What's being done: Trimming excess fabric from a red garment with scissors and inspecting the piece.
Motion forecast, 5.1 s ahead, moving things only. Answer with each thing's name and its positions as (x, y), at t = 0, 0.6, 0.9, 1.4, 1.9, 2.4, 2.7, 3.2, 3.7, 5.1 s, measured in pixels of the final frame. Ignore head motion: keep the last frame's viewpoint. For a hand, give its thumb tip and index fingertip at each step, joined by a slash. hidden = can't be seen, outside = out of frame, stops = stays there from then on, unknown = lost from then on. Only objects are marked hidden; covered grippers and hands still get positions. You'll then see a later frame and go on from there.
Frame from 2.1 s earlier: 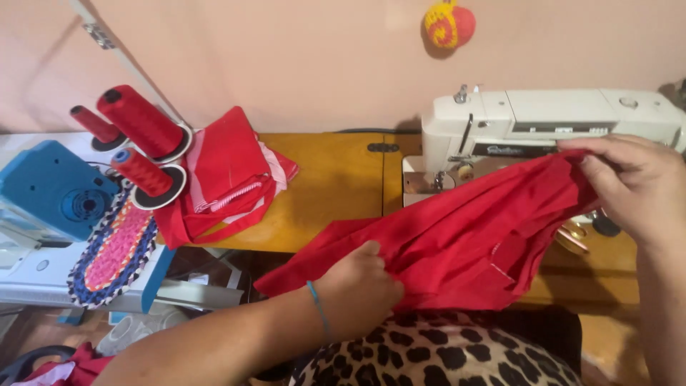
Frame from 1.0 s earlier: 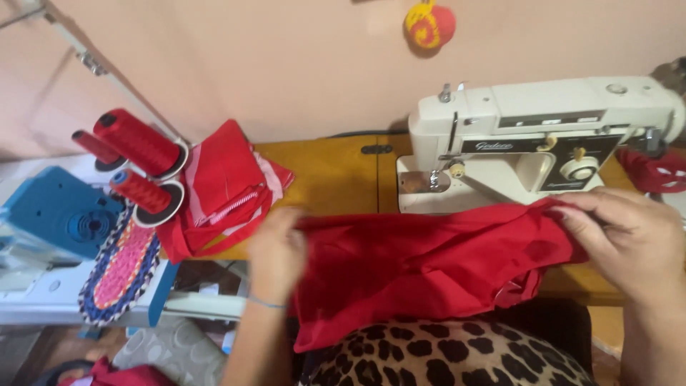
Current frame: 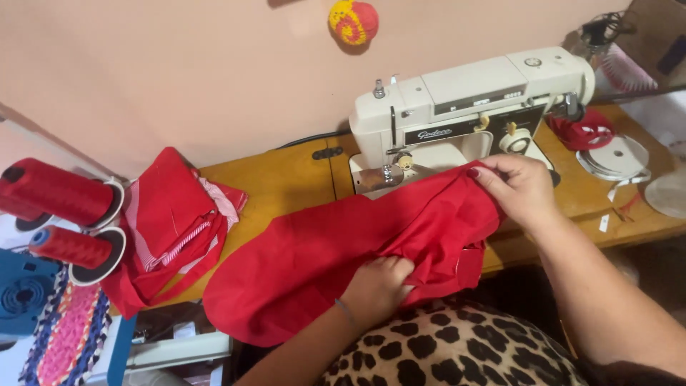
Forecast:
red garment: (354, 247) (379, 279) (374, 290) (376, 281) (378, 277) (377, 279) (375, 279) (388, 276) (387, 279) (391, 271)
left hand: (410, 288)/(407, 278) (313, 275)/(308, 263) (367, 261)/(377, 221) (350, 245)/(352, 227) (338, 242)/(325, 254) (336, 293)/(321, 304) (334, 301)/(346, 309) (328, 289)/(341, 279) (313, 269)/(321, 238) (368, 222)/(358, 222)
right hand: (474, 172)/(474, 170) (509, 251)/(504, 239) (496, 274)/(488, 258) (509, 253)/(501, 237) (516, 240)/(508, 229) (519, 250)/(518, 242) (516, 244)/(517, 235) stops

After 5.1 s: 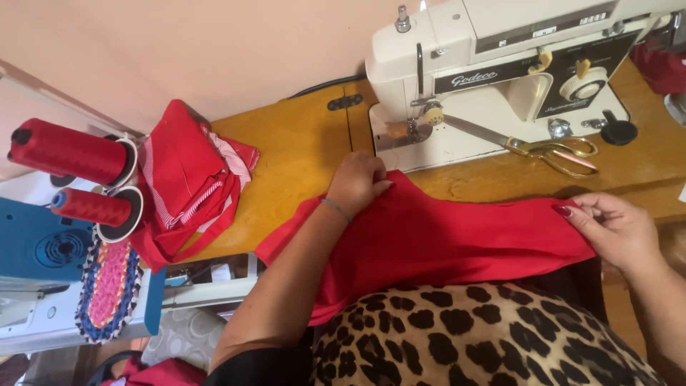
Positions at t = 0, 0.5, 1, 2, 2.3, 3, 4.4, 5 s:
red garment: (413, 238) (413, 236) (393, 265) (372, 241) (370, 237) (371, 240) (361, 226) (372, 250)
left hand: (389, 185)/(378, 184) (383, 181)/(376, 183) (251, 199)/(232, 212) (287, 176)/(281, 181) (283, 190)/(276, 194) (291, 186)/(284, 191) (393, 232)/(406, 200) (402, 195)/(401, 185)
right hand: (567, 212)/(567, 206) (563, 208)/(562, 204) (571, 137)/(578, 121) (472, 166)/(471, 156) (478, 171)/(479, 155) (472, 180)/(464, 167) (475, 180)/(468, 170) (478, 185)/(471, 178)

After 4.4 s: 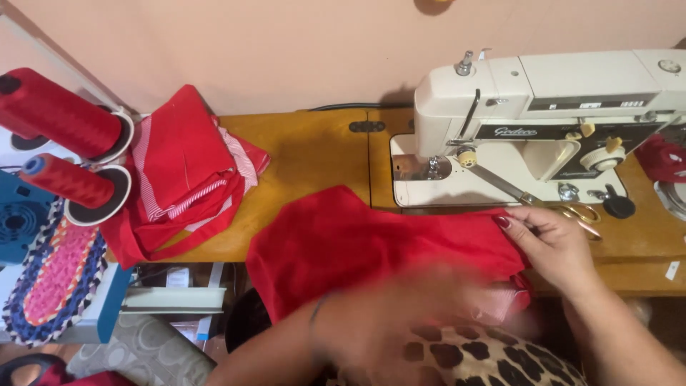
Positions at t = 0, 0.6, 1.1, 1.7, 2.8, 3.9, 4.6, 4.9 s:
red garment: (381, 249) (395, 277) (400, 274) (408, 279) (400, 278) (410, 279) (406, 279) (400, 281)
left hand: (449, 263)/(472, 233) (443, 226)/(437, 215) (434, 232)/(424, 242) (433, 235)/(425, 227) (432, 227)/(416, 239) (432, 227)/(419, 229) (434, 243)/(432, 256) (422, 232)/(433, 229)
right hand: (507, 224)/(501, 213) (512, 229)/(505, 221) (514, 229)/(507, 218) (515, 230)/(509, 218) (516, 229)/(511, 219) (520, 226)/(518, 218) (514, 233)/(513, 226) (500, 235)/(498, 231)

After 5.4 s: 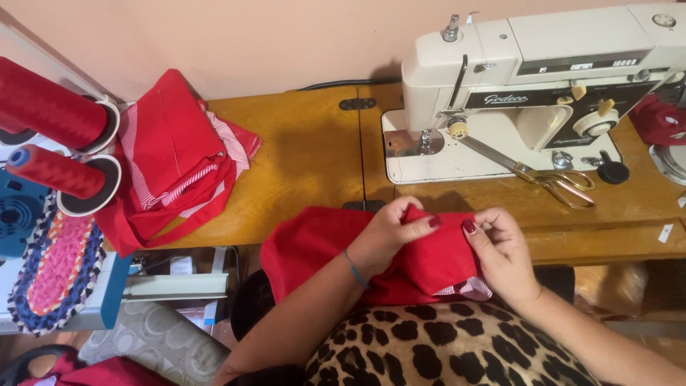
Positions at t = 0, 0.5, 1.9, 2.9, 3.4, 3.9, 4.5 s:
red garment: (391, 268) (390, 266) (405, 277) stops
gold-handled scissors: (525, 172) (525, 172) (543, 247) (540, 252) (543, 256) (531, 256) (527, 256)
left hand: (434, 221)/(427, 209) (446, 237)/(439, 230) (447, 252)/(447, 251) (444, 252)/(443, 247) stops
right hand: (470, 222)/(473, 220) (474, 229)/(469, 216) (591, 272)/(565, 230) (597, 272)/(573, 236) (598, 276)/(581, 243) (576, 280)/(562, 242) (568, 280)/(558, 247)

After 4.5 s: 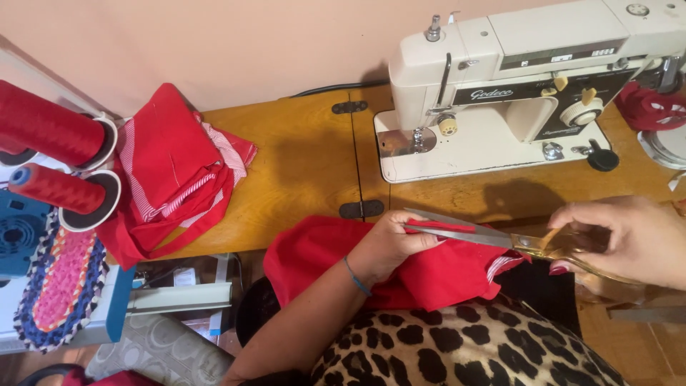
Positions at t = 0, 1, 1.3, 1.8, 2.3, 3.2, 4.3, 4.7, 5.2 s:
red garment: (402, 273) (400, 272) (399, 271) (398, 272) (399, 272) (395, 268) (360, 252) (378, 243) (400, 255)
gold-handled scissors: (523, 243) (528, 243) (518, 242) (513, 242) (511, 243) (490, 230) (505, 174) stops
left hand: (442, 240)/(444, 235) (434, 233)/(441, 229) (437, 235)/(442, 233) (435, 236)/(442, 232) (435, 236)/(441, 235) (432, 226)/(439, 222) (429, 275)/(437, 267) (430, 260)/(435, 253) (418, 227)/(418, 230)
right hand: (566, 265)/(554, 234) (575, 267)/(557, 238) (555, 263)/(546, 237) (551, 265)/(543, 235) (550, 263)/(539, 236) (519, 252)/(514, 228) (415, 232)/(414, 226) (556, 268)/(547, 262) (539, 222)/(535, 210)

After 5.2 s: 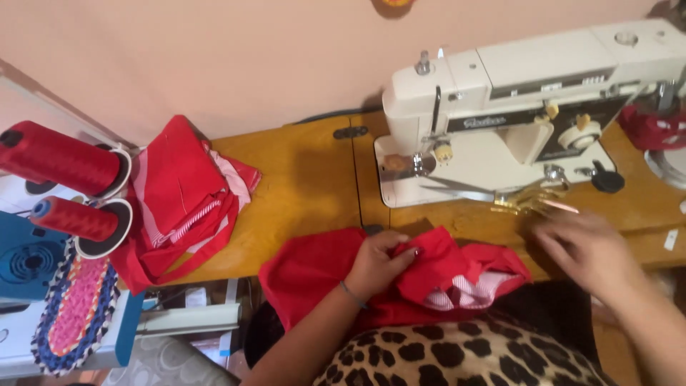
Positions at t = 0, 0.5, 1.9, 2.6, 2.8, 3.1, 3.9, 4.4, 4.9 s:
red garment: (399, 279) (399, 274) (360, 266) (351, 269) (347, 272) (339, 272) (383, 280) (406, 299) (397, 299)
gold-handled scissors: (504, 198) (520, 202) (545, 203) stops
left hand: (417, 250)/(417, 254) (403, 239)/(398, 246) (432, 265)/(414, 236) (416, 260)/(418, 257) (411, 251)/(414, 246) (408, 241)/(420, 233) (257, 220)/(242, 200) (355, 270)/(354, 266) (361, 275)/(363, 272)
right hand: (542, 244)/(537, 232) (507, 215)/(506, 197) (440, 233)/(421, 209) (459, 271)/(448, 246) (437, 296)/(440, 263) (424, 289)/(429, 272) (516, 213)/(515, 194) (499, 322)/(472, 279) (435, 282)/(433, 267)

